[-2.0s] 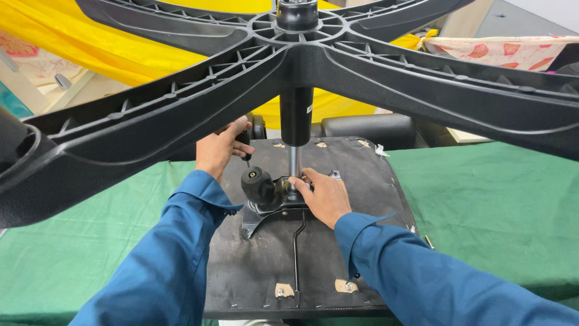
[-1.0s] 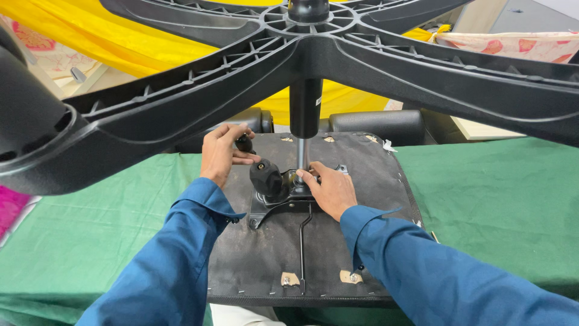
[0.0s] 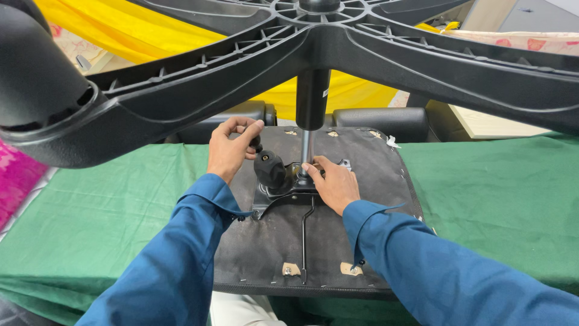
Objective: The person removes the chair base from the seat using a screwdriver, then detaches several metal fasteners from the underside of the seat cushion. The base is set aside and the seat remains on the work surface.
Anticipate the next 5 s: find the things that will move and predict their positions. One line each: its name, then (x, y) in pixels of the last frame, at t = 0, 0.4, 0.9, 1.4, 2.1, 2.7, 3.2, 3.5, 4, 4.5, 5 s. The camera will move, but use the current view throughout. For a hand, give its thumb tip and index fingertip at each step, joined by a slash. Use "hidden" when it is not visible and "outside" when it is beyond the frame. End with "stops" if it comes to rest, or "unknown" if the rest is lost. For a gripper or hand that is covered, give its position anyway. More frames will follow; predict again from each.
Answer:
black-handled screwdriver: (258, 148) (247, 149) (245, 163) (331, 189) (359, 183) (354, 182) (355, 185) stops
left hand: (261, 124)/(257, 126) (244, 116)/(243, 131) (233, 129)/(238, 136) (260, 141)/(258, 132) (247, 168)/(261, 147) (261, 157)/(267, 153) (258, 163)/(264, 155) (255, 160)/(259, 153) (257, 161)/(262, 151) (259, 162)/(262, 154) (260, 163)/(263, 155)
right hand: (306, 165)/(315, 161) (306, 166)/(315, 162) (267, 195)/(278, 156) (345, 166)/(342, 176) (380, 156)/(370, 174) (372, 156)/(364, 174) (370, 158)/(363, 177) stops

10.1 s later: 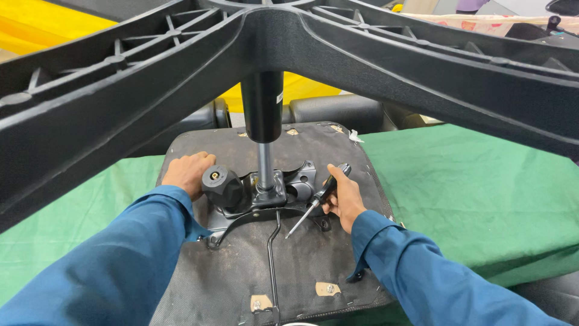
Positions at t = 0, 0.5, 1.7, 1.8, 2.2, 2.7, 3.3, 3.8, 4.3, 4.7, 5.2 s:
black-handled screwdriver: (319, 198) (319, 198) (320, 198) (320, 198) (320, 200) (332, 210) (332, 196) (331, 208) stops
small metal screw: hidden hidden hidden hidden hidden (182, 196) (255, 198) (317, 225) (323, 230) (332, 235) (399, 215)
left hand: (206, 177)/(209, 169) (209, 176)/(215, 166) (221, 152)/(204, 152) (217, 151)/(202, 153) (198, 171)/(192, 175) (178, 183)/(181, 193) (254, 185)/(248, 184) (311, 201)/(305, 210) (318, 205)/(313, 215) (328, 211)/(325, 223) (313, 270)/(308, 245)
right hand: (332, 166)/(327, 187) (331, 166)/(327, 185) (332, 166)/(328, 187) (332, 166)/(327, 186) (333, 167)/(328, 188) (327, 180)/(338, 197) (331, 184)/(336, 181) (315, 220)/(309, 213) (318, 231)/(315, 214) (330, 233)/(329, 219) (397, 216)/(402, 210)

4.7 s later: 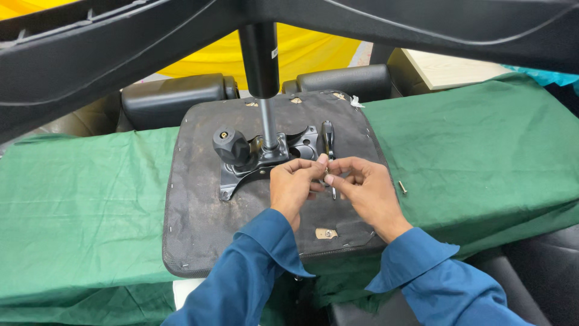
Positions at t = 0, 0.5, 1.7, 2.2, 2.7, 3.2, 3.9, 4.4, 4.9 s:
black-handled screwdriver: (330, 154) (330, 154) (330, 154) (330, 154) (330, 154) (342, 152) (358, 156) (353, 159) (353, 159)
black five-star chair base with gas lift and mounting plate: (259, 45) (259, 45) (259, 45) (259, 45) (259, 45) (268, 46) (239, 43) (57, 62) outside
small metal screw: (327, 169) (396, 172) (398, 181) (416, 179) (416, 186) stops
left hand: (325, 158)/(324, 171) (315, 216)/(310, 195) (308, 223)/(309, 206) (306, 222)/(308, 207) (273, 118)/(247, 113) (301, 74)/(284, 74) (268, 75)/(255, 70) (114, 81)/(91, 76) (54, 113)/(19, 120)
right hand: (328, 179)/(327, 168) (395, 175)/(400, 170) (399, 182)/(408, 171) (415, 181)/(419, 171) (347, 156)/(351, 144) (348, 171)/(346, 152) (358, 171)/(362, 150) (243, 185)/(240, 163) (204, 201)/(202, 174)

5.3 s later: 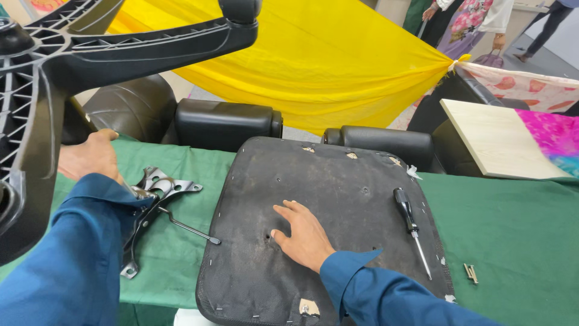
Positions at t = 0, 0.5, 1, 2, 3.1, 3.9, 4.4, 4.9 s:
black-handled screwdriver: (413, 229) (413, 229) (413, 229) (412, 227) (425, 262) (530, 322) (531, 324) outside
black five-star chair base with gas lift and mounting plate: (71, 120) (65, 113) (47, 129) (78, 196) stops
left hand: (111, 131)/(64, 139) (98, 126)/(45, 131) (89, 140)/(29, 136) (269, 248)/(228, 219) (256, 257)/(235, 224) (367, 323)/(351, 265) (366, 324)/(351, 265) (321, 297)/(297, 249)
right hand: (275, 234)/(278, 207) (291, 230)/(296, 205) (308, 229)/(311, 207) (402, 233)/(406, 213) (421, 250)/(463, 208) (515, 302)/outside (516, 307)/outside (537, 316)/(578, 310)

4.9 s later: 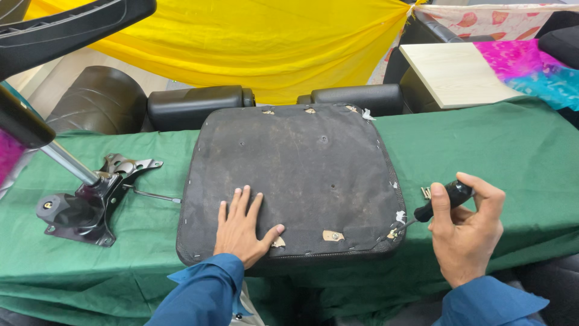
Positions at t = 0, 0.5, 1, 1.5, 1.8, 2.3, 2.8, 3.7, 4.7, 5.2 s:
black-handled screwdriver: (429, 210) (421, 210) (425, 209) (423, 207) (425, 207) (424, 206) (430, 205) (423, 207) (420, 208) (416, 208)
left hand: (281, 228)/(257, 193) (273, 224)/(247, 192) (272, 227)/(248, 193) (260, 221)/(235, 190) stops
right hand: (435, 192)/(464, 180) (435, 182)/(447, 178) (448, 181)/(454, 172) (435, 182)/(450, 167) (445, 177)/(457, 168) (454, 177)/(452, 167) (477, 172)/(461, 169) (473, 155)/(437, 180) (447, 153)/(434, 175) (464, 147)/(429, 166)

